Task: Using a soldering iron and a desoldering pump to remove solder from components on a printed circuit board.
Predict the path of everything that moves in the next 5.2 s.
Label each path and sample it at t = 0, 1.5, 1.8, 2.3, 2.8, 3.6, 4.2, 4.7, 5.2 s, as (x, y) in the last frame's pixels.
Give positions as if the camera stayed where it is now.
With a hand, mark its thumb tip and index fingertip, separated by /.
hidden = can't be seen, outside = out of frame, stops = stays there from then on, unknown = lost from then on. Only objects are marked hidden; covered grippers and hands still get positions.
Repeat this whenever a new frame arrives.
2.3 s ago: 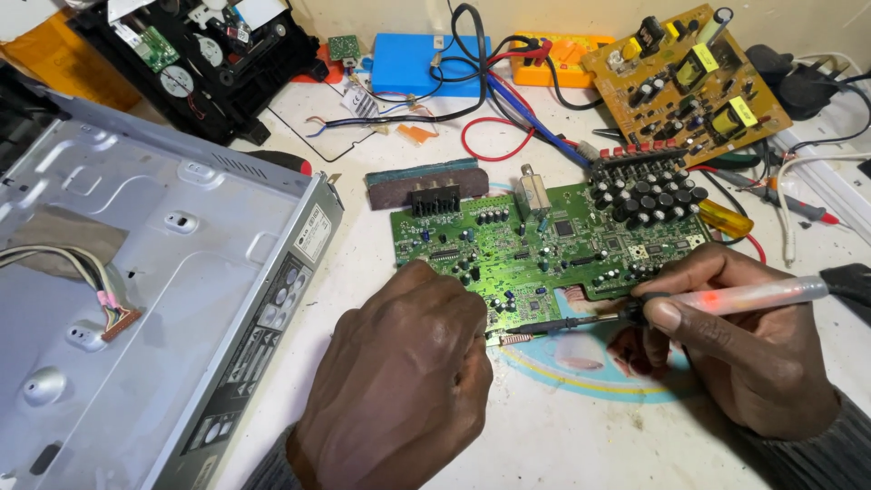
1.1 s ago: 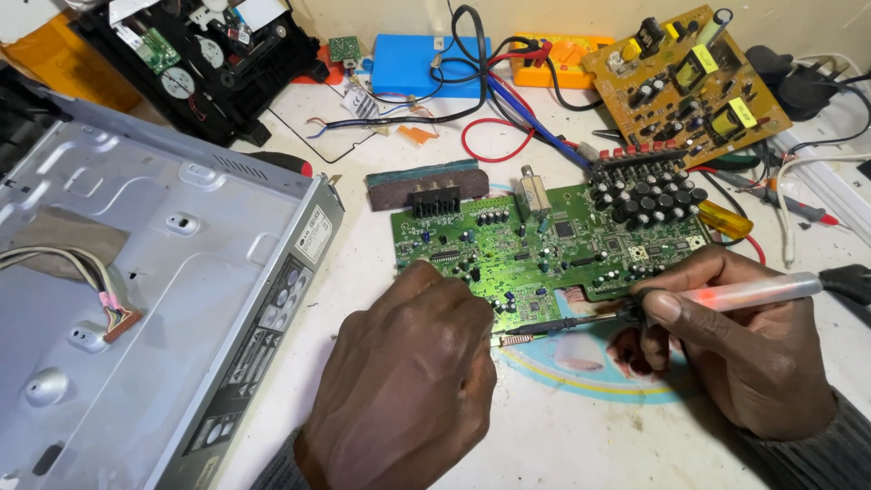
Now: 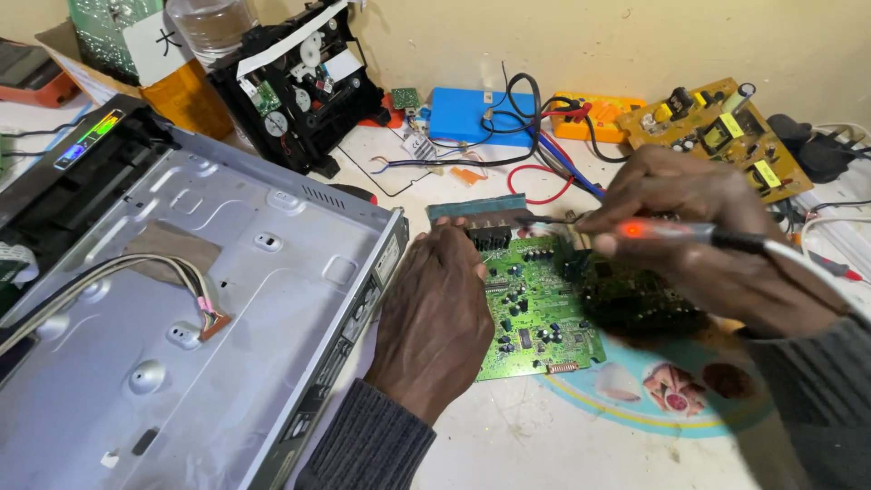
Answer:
soldering iron with translucent handle: (640, 229) (774, 307) (712, 328) (705, 321) (703, 317) (719, 332) (706, 350) stops
left hand: (462, 273)/(476, 277) (682, 433)/(712, 420) (617, 376)/(635, 364) (499, 253)/(504, 250) (625, 386)/(634, 371) (529, 377)/(534, 376) (530, 364)/(534, 374) stops
right hand: (592, 238)/(587, 234) (714, 329)/(740, 285) (651, 340)/(670, 304) (655, 346)/(667, 307) (685, 335)/(680, 292) (742, 318)/(737, 333) (731, 339)/(730, 348) stops

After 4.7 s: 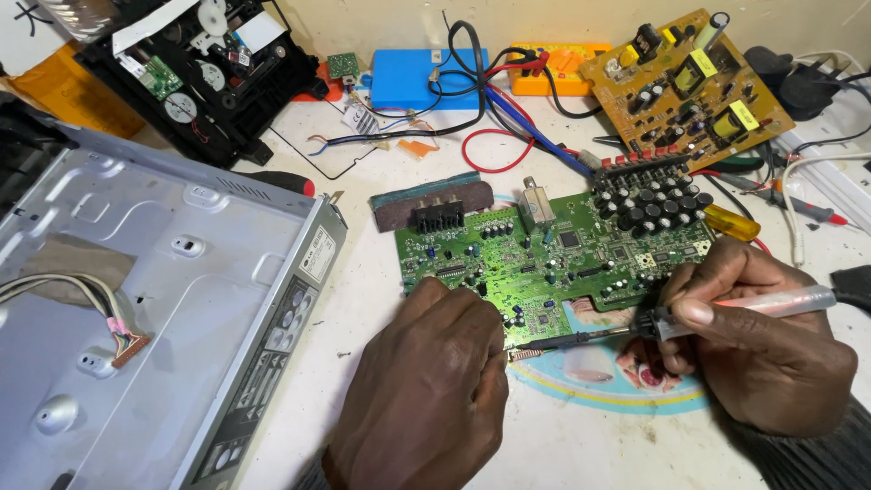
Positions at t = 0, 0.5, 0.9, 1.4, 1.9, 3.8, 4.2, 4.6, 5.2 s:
soldering iron with translucent handle: (676, 323) (678, 321) (678, 322) (677, 320) (676, 319) hidden (709, 290) (706, 241) (751, 300)
large green circuit board: (547, 261) (547, 261) (547, 261) (547, 261) (547, 261) (557, 268) (536, 273) stops
left hand: (480, 360)/(484, 368) (486, 357)/(487, 365) (485, 357)/(488, 365) (481, 368)/(482, 369) (484, 362)/(482, 370) (492, 360)/(492, 360) (492, 355)/(483, 374) (517, 366)/(521, 368) (524, 377)/(529, 383)
right hand: (695, 305)/(703, 319) (698, 307)/(701, 315) (698, 310)/(699, 316) (696, 303)/(705, 314) (696, 306)/(700, 314) outside (714, 325)/(666, 253) (705, 272)/(672, 210) (750, 331)/(719, 248)

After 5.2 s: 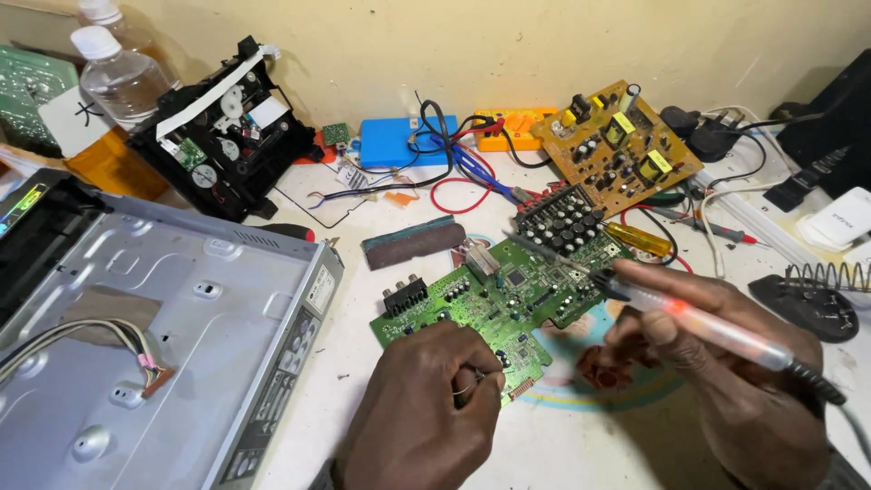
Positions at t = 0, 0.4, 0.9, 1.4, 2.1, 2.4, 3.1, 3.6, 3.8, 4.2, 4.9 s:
soldering iron with translucent handle: (649, 299) (679, 331) (652, 359) (650, 360) (648, 355) (650, 361) (647, 374) (645, 398) (649, 396) (650, 378) (647, 377)
left hand: (492, 376)/(498, 384) (480, 391)/(493, 409) (481, 408)/(471, 414) (483, 403)/(470, 415) (477, 405)/(471, 418) (482, 409)/(474, 416) (472, 392)/(468, 407) (465, 398)/(465, 399) (463, 397)/(463, 398) (459, 394)/(464, 397) (462, 406)/(466, 395)
right hand: (648, 321)/(627, 264) (706, 312)/(676, 317) (674, 345)/(652, 342) (663, 329)/(650, 342) (653, 319)/(656, 348) (652, 317)/(649, 350) (652, 330)/(640, 349) (652, 360)/(663, 394) (667, 355)/(671, 382) (660, 337)/(659, 359) (656, 333)/(656, 365)

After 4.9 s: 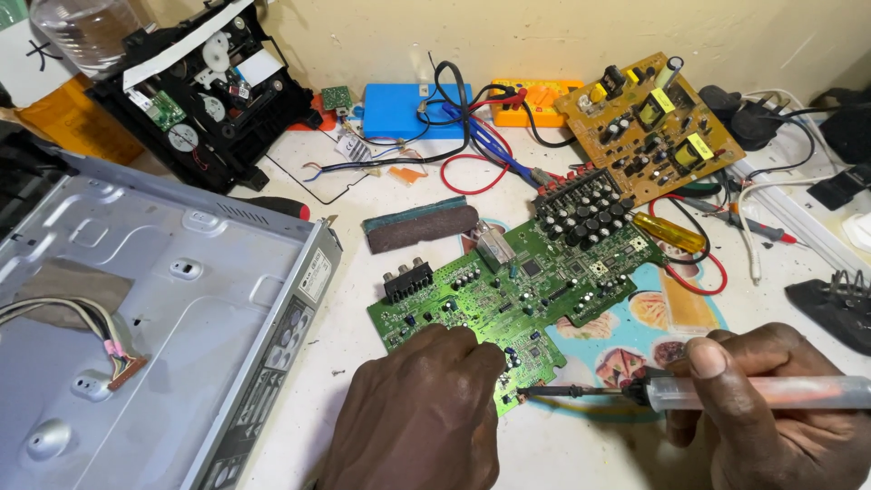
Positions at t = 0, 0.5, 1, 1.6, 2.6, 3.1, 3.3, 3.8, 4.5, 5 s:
soldering iron with translucent handle: (691, 393) (692, 389) (692, 387) (693, 386) (695, 378) (694, 380) (696, 344) (684, 353) (663, 337) (657, 339)
left hand: (473, 411)/(479, 399) (474, 410)/(477, 400) (477, 405)/(477, 399) (477, 405)/(480, 399) (479, 406)/(482, 400) (478, 407)/(486, 399) (472, 363)/(486, 361) (490, 431)/(485, 372) (473, 408)/(472, 375) (472, 406)/(473, 378)
right hand: (706, 345)/(702, 380) (712, 337)/(708, 368) (709, 333)/(699, 361) (710, 332)/(700, 359) (722, 324)/(712, 353) (716, 325)/(705, 356) (729, 323)/(696, 322) (714, 329)/(680, 333) (691, 320)/(655, 328) (677, 316)/(640, 327)

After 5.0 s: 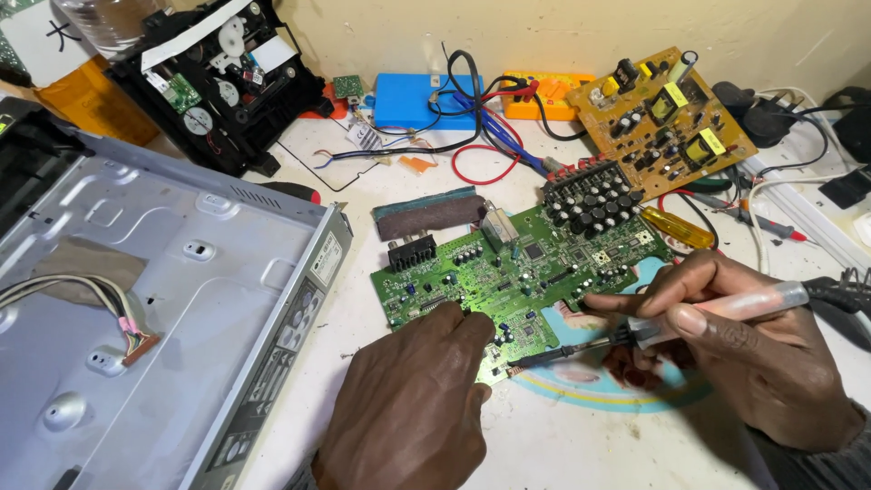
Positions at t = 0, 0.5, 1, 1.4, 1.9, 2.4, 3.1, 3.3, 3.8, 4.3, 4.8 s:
soldering iron with translucent handle: (661, 327) (662, 328) (669, 320) (705, 294) (715, 305) (725, 341) (709, 348) (710, 350) (711, 351) (708, 335) (674, 309)
large green circuit board: (520, 272) (521, 272) (522, 277) (517, 276) (504, 269) (510, 268) (510, 266) (510, 268) (509, 267) (510, 266) (498, 261)
left hand: (475, 391)/(477, 364) (478, 389)/(477, 367) (489, 398)/(481, 363) (505, 389)/(467, 381) (536, 398)/(495, 371) (518, 392)/(507, 372) (522, 390)/(510, 376) (520, 393)/(508, 376) (520, 393)/(509, 376) (531, 411)/(510, 377) (481, 394)/(470, 371)
right hand: (683, 304)/(645, 314) (682, 311)/(647, 319) (699, 307)/(651, 310) (726, 298)/(692, 279) (726, 302)/(703, 282) (726, 316)/(722, 330) (697, 318)/(704, 350) (694, 317)/(698, 353) (699, 313)/(703, 350) (729, 338)/(702, 314) (703, 327)/(660, 299)

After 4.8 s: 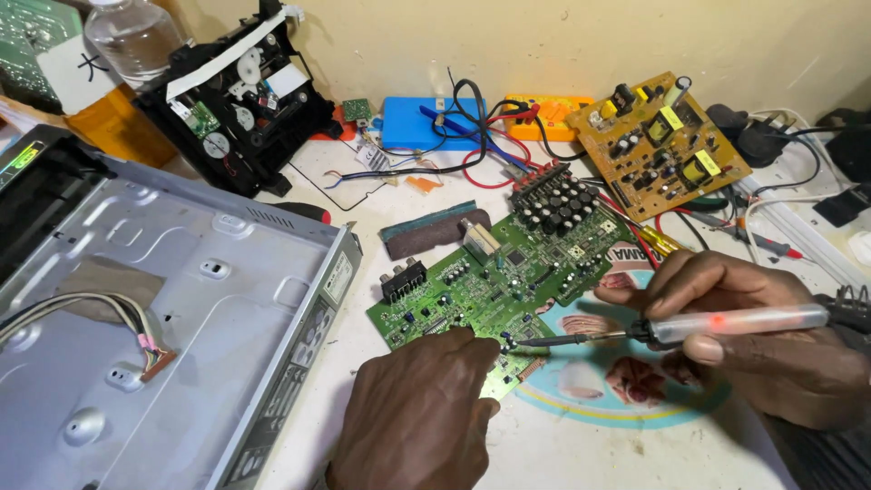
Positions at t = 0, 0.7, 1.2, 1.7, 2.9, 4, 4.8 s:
soldering iron with translucent handle: (674, 328) (633, 306) (630, 305) (628, 308) (630, 301) stops
right hand: (702, 345)/(661, 318) (645, 311)/(620, 309) (632, 309)/(611, 306) (639, 305)/(608, 306) (637, 297)/(611, 294) (635, 306)/(611, 299) (632, 288)/(628, 294)

